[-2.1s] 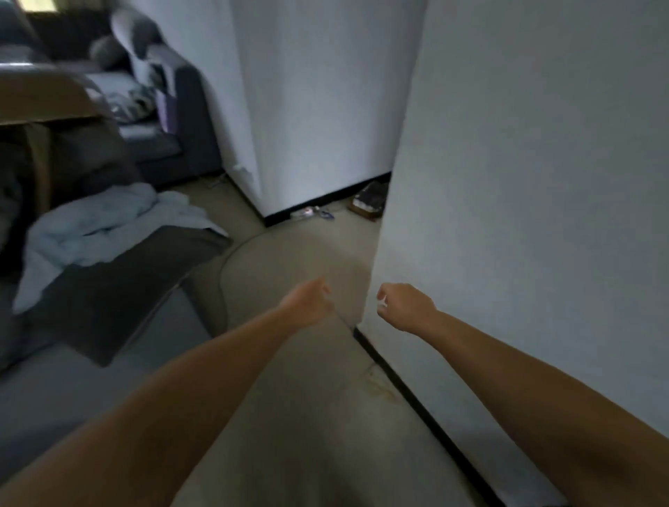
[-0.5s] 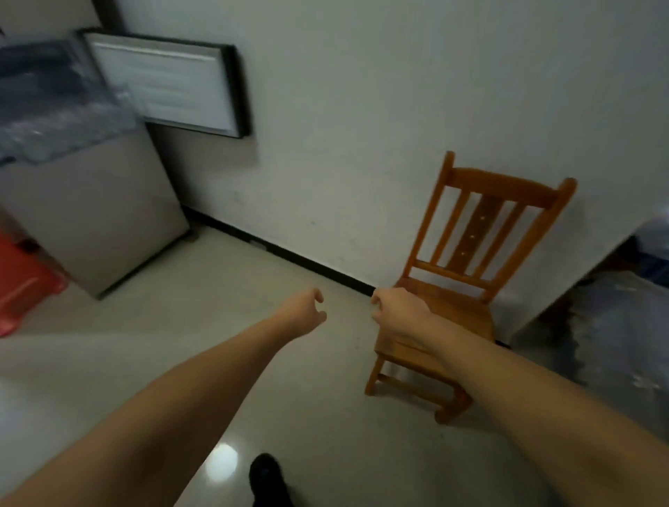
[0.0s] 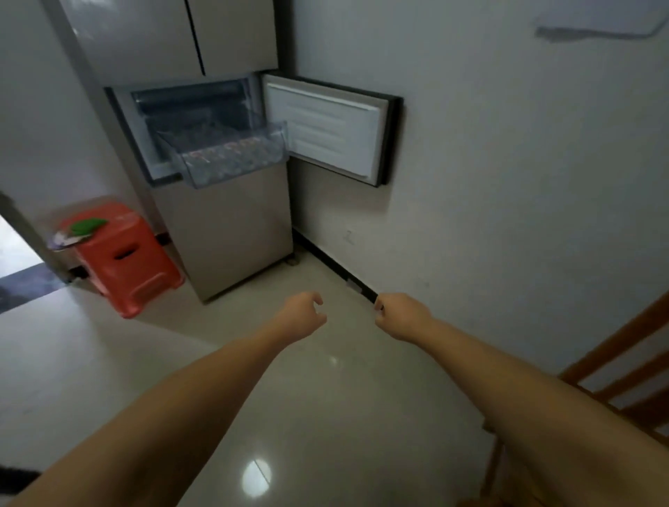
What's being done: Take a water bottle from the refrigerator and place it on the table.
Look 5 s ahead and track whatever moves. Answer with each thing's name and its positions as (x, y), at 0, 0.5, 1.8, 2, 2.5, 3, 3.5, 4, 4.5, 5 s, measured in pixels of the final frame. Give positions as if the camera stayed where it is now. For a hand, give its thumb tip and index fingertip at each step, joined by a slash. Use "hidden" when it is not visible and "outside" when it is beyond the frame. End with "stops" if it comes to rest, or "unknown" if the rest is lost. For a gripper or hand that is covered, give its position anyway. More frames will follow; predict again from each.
clear water bottle with red and white label: hidden hidden (195, 131) (195, 131) (199, 133) (212, 131) (219, 151) (218, 149) (220, 123) (269, 134)
clear water bottle with red and white label: hidden hidden (217, 127) (217, 127) (216, 131) (229, 130) (234, 135) (234, 133) (238, 109) (295, 130)
left hand: (322, 313)/(318, 302) (253, 219)/(251, 217) (216, 121)/(214, 125) (215, 123)/(213, 130) (217, 134)/(201, 128) (229, 137)/(210, 129) (224, 131)/(195, 136) (218, 127)/(211, 137) (218, 97)/(227, 113) (279, 122)/(276, 127)
right hand: (381, 313)/(380, 310) (286, 217)/(287, 217) (232, 120)/(234, 123) (223, 119)/(227, 124) (217, 131)/(220, 137) (226, 132)/(234, 140) (226, 128)/(234, 137) (221, 120)/(231, 135) (230, 90)/(226, 105) (288, 122)/(296, 127)

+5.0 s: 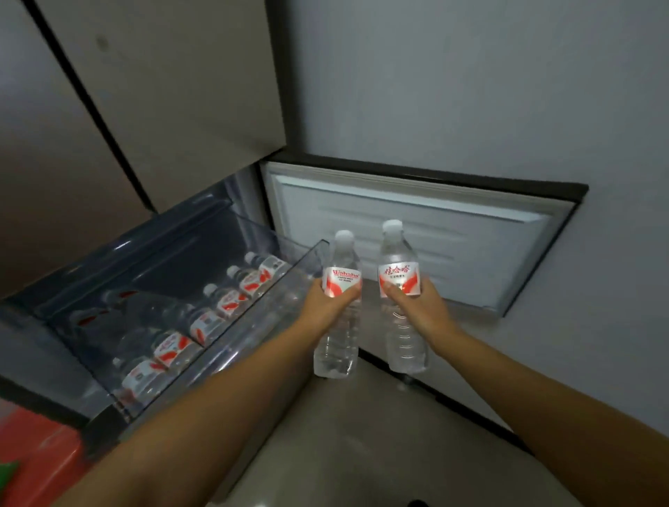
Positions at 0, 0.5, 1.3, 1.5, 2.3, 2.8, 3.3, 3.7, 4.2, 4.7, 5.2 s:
clear water bottle with red and white label: (339, 306) (617, 417) hidden hidden hidden hidden hidden hidden hidden hidden hidden
clear water bottle with red and white label: (401, 298) outside hidden hidden hidden hidden hidden hidden hidden hidden hidden
left hand: (361, 285)/(345, 283) outside/(618, 379) unknown
right hand: (383, 284)/(392, 279) outside unknown

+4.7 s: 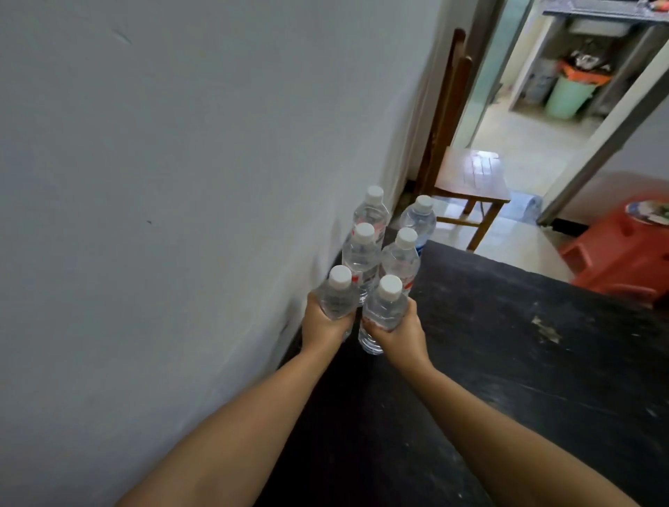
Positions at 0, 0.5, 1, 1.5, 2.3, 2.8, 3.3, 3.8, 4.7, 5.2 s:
clear water bottle with red and white label: (338, 299) (335, 296) (344, 312) (344, 312) hidden hidden hidden hidden hidden hidden
left hand: (362, 305)/(350, 299) (361, 312)/(326, 286) (366, 404)/(348, 386) outside unknown
right hand: (362, 317)/(392, 294) (367, 331)/(403, 293) (409, 415)/(407, 373) outside unknown

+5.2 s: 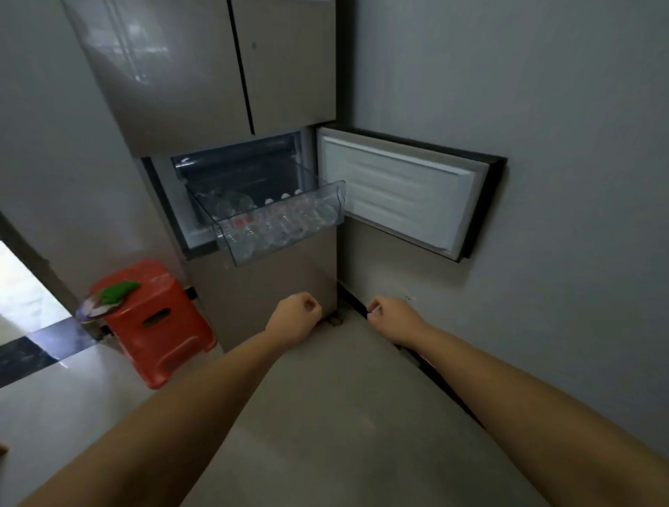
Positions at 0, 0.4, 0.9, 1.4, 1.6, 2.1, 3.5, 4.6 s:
clear water bottle with red and white label: hidden (211, 207) (211, 207) (211, 207) (210, 206) (226, 207) (258, 205) (359, 173)
clear water bottle with red and white label: hidden (237, 200) (237, 200) (237, 200) (234, 195) (248, 201) (280, 196) (387, 180)
left hand: (317, 308)/(317, 312) (291, 250)/(291, 253) (274, 187)/(276, 191) (225, 196)/(214, 204) (231, 201)/(212, 201) (241, 196)/(227, 200) (258, 174)/(258, 194) (367, 165)/(361, 161)
right hand: (372, 314)/(369, 313) (327, 253)/(327, 254) (301, 183)/(297, 188) (250, 186)/(252, 187) (230, 191)/(231, 191) (244, 192)/(246, 197) (268, 175)/(269, 190) (375, 164)/(392, 160)

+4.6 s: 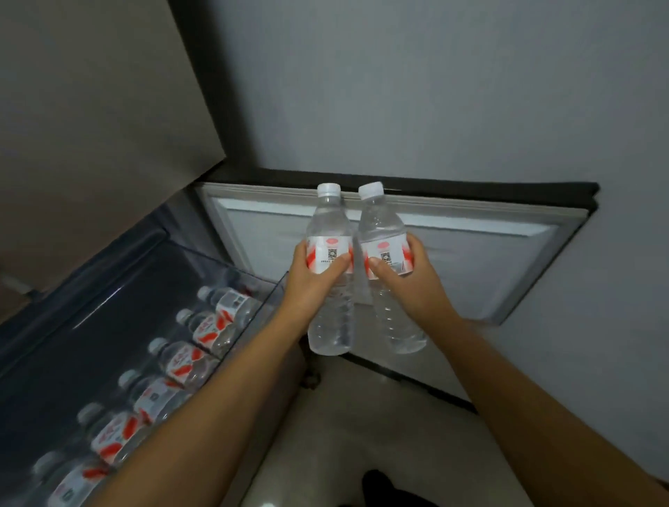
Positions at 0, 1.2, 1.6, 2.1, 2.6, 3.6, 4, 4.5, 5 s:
clear water bottle with red and white label: (330, 270) outside hidden hidden hidden hidden hidden hidden hidden
left hand: (346, 255)/(324, 242) outside unknown

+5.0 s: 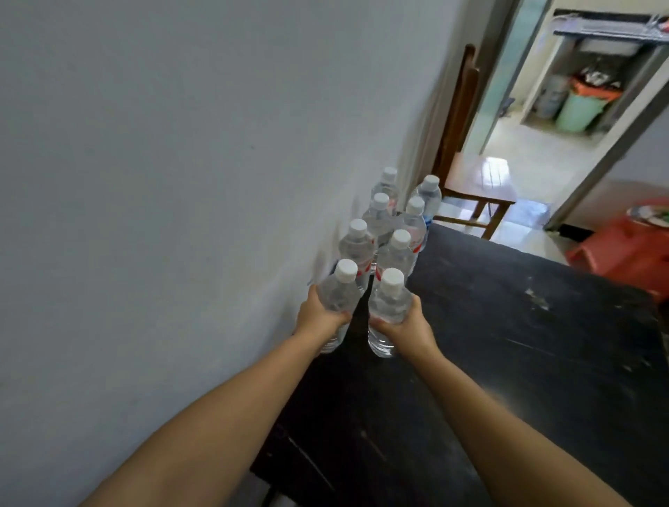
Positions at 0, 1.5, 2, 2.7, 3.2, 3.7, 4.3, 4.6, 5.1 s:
clear water bottle with red and white label: (337, 304) (344, 263) (361, 283) hidden hidden hidden hidden hidden hidden
clear water bottle with red and white label: (388, 312) (377, 277) (399, 276) hidden hidden hidden hidden hidden hidden
left hand: (359, 312)/(334, 284) (360, 274)/(331, 242) (319, 323)/(294, 288) unknown
right hand: (368, 319)/(395, 294) (373, 285)/(407, 259) (365, 314)/(362, 285) outside unknown

